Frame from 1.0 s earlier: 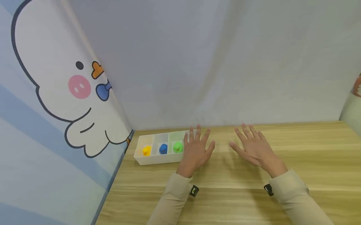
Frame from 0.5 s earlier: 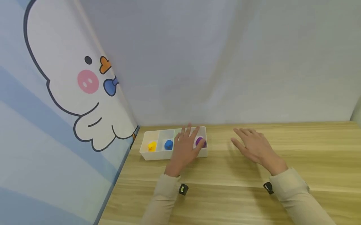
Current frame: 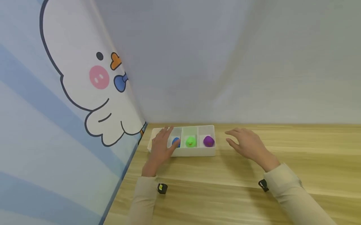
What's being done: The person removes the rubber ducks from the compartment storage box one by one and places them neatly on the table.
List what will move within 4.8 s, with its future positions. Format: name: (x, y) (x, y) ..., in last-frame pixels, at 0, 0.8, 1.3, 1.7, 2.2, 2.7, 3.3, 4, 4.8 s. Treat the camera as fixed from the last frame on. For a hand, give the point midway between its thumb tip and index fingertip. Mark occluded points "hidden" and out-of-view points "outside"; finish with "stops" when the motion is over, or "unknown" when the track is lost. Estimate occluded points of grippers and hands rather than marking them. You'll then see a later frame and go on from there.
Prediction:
purple rubber duck: (209, 142) (209, 142) (207, 142) (208, 142) (207, 140) (207, 137) (209, 133) (219, 132) (224, 138)
left hand: (175, 132) (160, 136) (159, 136) unknown
right hand: (221, 135) (204, 136) (203, 139) (204, 139) (203, 138) (203, 135) (206, 132) (214, 130) (220, 136)

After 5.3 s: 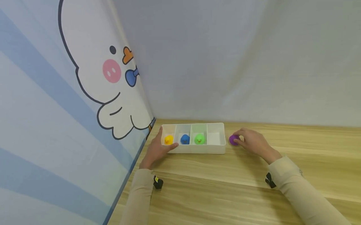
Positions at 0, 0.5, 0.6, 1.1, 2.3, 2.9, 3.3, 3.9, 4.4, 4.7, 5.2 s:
right hand: (229, 137) (228, 138) (228, 138) (228, 133) (213, 128) (203, 131) (200, 133) (197, 135) stops

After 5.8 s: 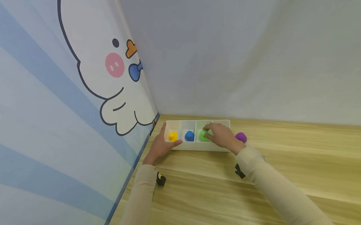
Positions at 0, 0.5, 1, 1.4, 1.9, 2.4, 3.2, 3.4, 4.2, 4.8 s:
green rubber duck: (204, 135) (203, 133) (206, 130) (212, 129) (221, 128) (230, 129) (244, 132) (246, 132) (253, 137) (254, 140)
right hand: (200, 131) (201, 129) (203, 128) (209, 126) (218, 126) (226, 126) (240, 128) (241, 129) (247, 133) (248, 136)

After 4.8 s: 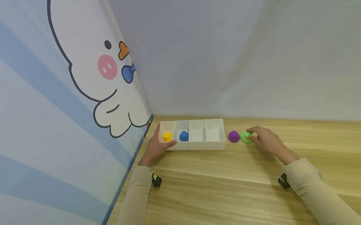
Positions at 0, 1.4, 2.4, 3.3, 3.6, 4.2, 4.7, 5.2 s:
right hand: (241, 133) (236, 128) (213, 127) (200, 129) (197, 129) (189, 130) (186, 130) (184, 132)

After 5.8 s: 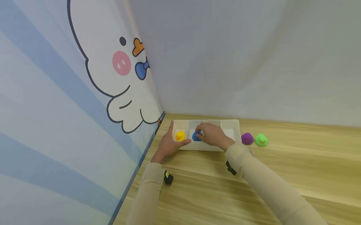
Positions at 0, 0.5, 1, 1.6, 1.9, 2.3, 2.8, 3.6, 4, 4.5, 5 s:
blue rubber duck: (197, 136) (197, 136) (197, 136) (197, 133) (197, 132) (198, 130) (206, 130) (214, 130) (221, 129) (232, 129) (240, 130)
right hand: (194, 133) (193, 134) (192, 133) (192, 131) (192, 130) (194, 129) (201, 128) (210, 128) (216, 127) (227, 127) (235, 128)

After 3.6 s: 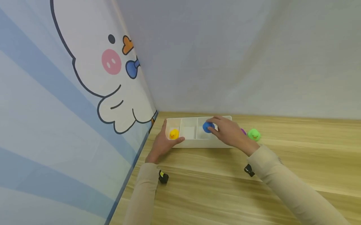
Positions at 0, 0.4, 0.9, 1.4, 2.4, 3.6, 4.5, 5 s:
blue rubber duck: (208, 127) (215, 126) (225, 125) (233, 126) (255, 129) (267, 136) stops
right hand: (204, 125) (210, 124) (220, 124) (228, 124) (248, 126) (260, 132) (261, 134) (258, 130)

